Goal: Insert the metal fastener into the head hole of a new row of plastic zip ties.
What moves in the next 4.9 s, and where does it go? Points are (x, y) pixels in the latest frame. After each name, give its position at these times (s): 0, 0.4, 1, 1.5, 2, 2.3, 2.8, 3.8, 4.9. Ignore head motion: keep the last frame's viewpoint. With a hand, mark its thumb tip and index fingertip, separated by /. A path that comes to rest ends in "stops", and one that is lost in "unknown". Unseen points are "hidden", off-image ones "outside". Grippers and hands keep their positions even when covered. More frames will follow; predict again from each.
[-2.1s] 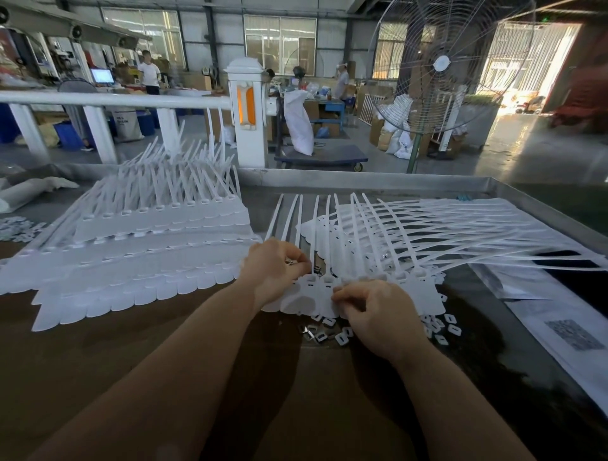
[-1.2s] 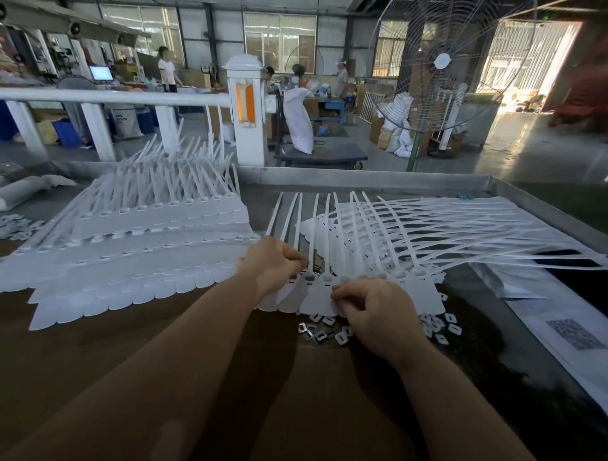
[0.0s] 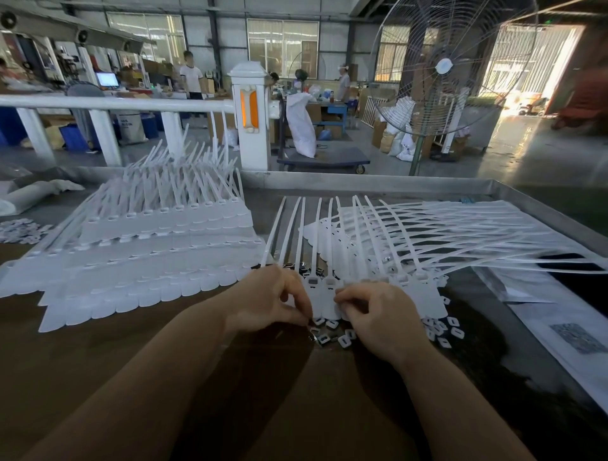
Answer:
small metal fastener: (311, 327) (329, 269) (336, 279) (335, 278) (324, 268) (329, 278) (328, 284) (325, 285) hidden
small metal fastener: hidden hidden hidden hidden hidden hidden hidden (334, 330) (339, 285)
left hand: (312, 319)/(318, 320) (329, 265)/(331, 265) (331, 278)/(338, 277) (336, 284)/(333, 273) (324, 269)/(327, 265) (329, 275)/(329, 274) (331, 283)/(331, 278) (336, 327)/(341, 325) (340, 278)/(344, 281)
right hand: (337, 298)/(328, 293) (337, 298)/(330, 293) (342, 289)/(333, 282) (341, 291)/(332, 284) (336, 302)/(324, 297) (335, 303)/(324, 298) (335, 302)/(325, 296) (338, 299)/(327, 293) (340, 282)/(338, 286)

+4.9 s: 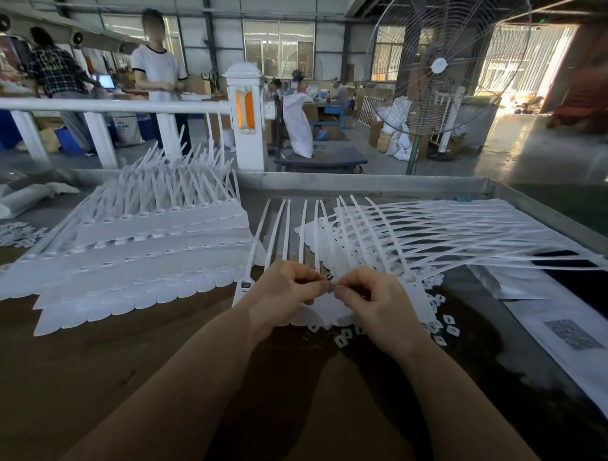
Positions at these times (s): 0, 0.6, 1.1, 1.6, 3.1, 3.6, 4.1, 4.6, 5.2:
left hand: (333, 280)/(336, 284) (329, 283)/(335, 288) (319, 271)/(325, 274) (333, 270)/(337, 272) (342, 281)/(348, 279) (341, 278)/(347, 283) (339, 272)/(338, 271) (265, 265)/(264, 258) (264, 271)/(265, 264)
right hand: (333, 284)/(331, 289) (334, 282)/(333, 293) (337, 280)/(335, 287) (356, 270)/(351, 277) (357, 269)/(354, 274) (356, 273)/(353, 279) (355, 271)/(352, 277) (351, 275)/(348, 282) (328, 308)/(323, 307)

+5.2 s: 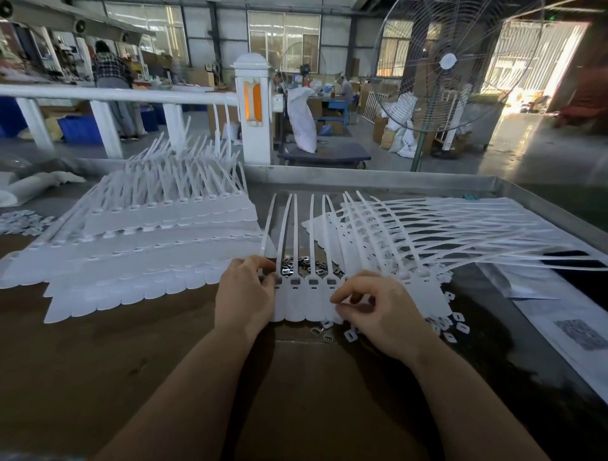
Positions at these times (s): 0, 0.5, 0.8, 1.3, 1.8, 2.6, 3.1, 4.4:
small metal fastener: (317, 331) (316, 329) (315, 332) (317, 332) (317, 337) (334, 300) (355, 274) (356, 282)
left hand: (270, 266)/(271, 259) (272, 265)/(271, 258) (272, 265)/(271, 257) (273, 265)/(272, 257) (272, 266)/(271, 257) (272, 267)/(272, 259) (271, 265)/(268, 247) (262, 270)/(263, 257)
right hand: (334, 304)/(330, 303) (313, 331)/(298, 319) (313, 332)/(305, 327) (313, 333)/(311, 329) (309, 339)/(312, 333) (327, 291)/(328, 300) (355, 273)/(351, 265) (362, 273)/(357, 274)

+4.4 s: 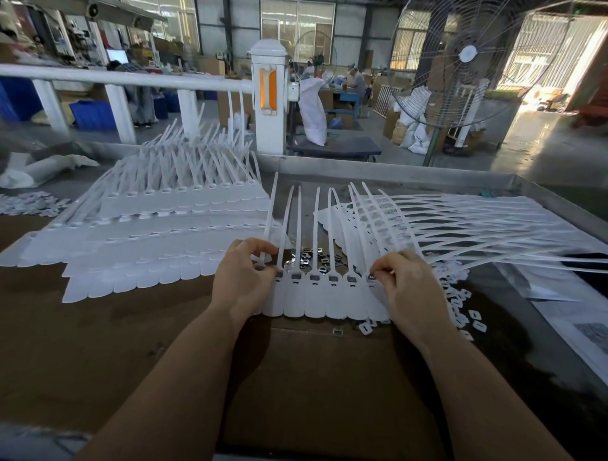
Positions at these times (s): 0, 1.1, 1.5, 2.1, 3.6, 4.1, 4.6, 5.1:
row of white plastic zip ties: (342, 278) (341, 277) (340, 279) (341, 279) (338, 270) (333, 262) stops
small metal fastener: (371, 277) hidden hidden (357, 267) stops
small metal fastener: (337, 332) (334, 330) (334, 333) (392, 267) hidden hidden (375, 263) (375, 263)
left hand: (276, 260)/(278, 248) (276, 261)/(276, 248) (276, 262)/(276, 249) (275, 263)/(278, 250) (270, 250)/(266, 240) (264, 242)/(260, 235) (266, 243)/(263, 236) (272, 249)/(266, 241)
right hand: (377, 267)/(372, 269) (331, 334)/(330, 326) (329, 335)/(330, 331) (398, 265)/(395, 265) (359, 298)/(342, 308) (339, 305)/(321, 303) (321, 315)/(306, 299) (321, 320)/(309, 311)

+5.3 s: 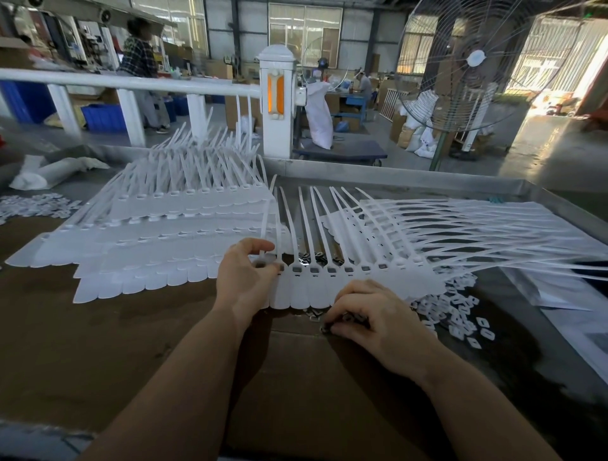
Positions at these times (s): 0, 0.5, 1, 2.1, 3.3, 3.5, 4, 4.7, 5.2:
row of white plastic zip ties: (340, 269) (337, 272) (338, 272) (336, 268) (338, 282) stops
small metal fastener: (325, 328) (325, 328) (325, 326) (396, 262) (405, 284) stops
right hand: (328, 324)/(319, 319) (327, 325)/(330, 324) (326, 328)/(322, 327) (395, 261)/(396, 242) (413, 275)/(407, 275) (411, 277)/(406, 277) (403, 278)/(395, 269) (419, 286)/(404, 277) (342, 311)/(334, 307)

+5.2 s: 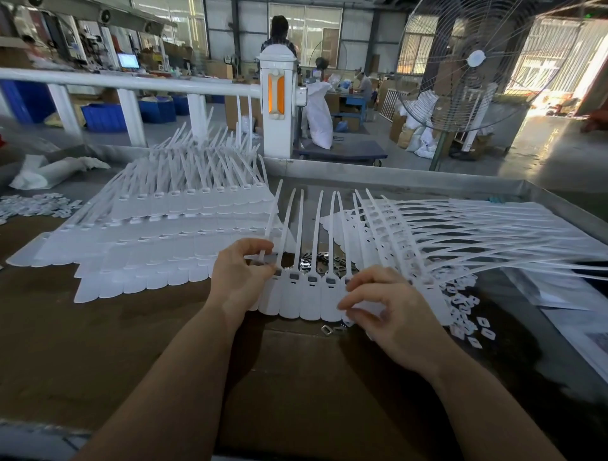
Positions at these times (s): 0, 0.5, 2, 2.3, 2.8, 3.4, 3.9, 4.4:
small metal fastener: (327, 330) (325, 330) (338, 317) (351, 296) (427, 261) (428, 278) (428, 280) hidden
right hand: (342, 312)/(335, 309) (323, 327)/(312, 325) (333, 309)/(336, 314) (349, 298)/(344, 296) (431, 263)/(429, 258) (434, 268)/(425, 270) (439, 266)/(432, 262) (402, 273)/(393, 265)

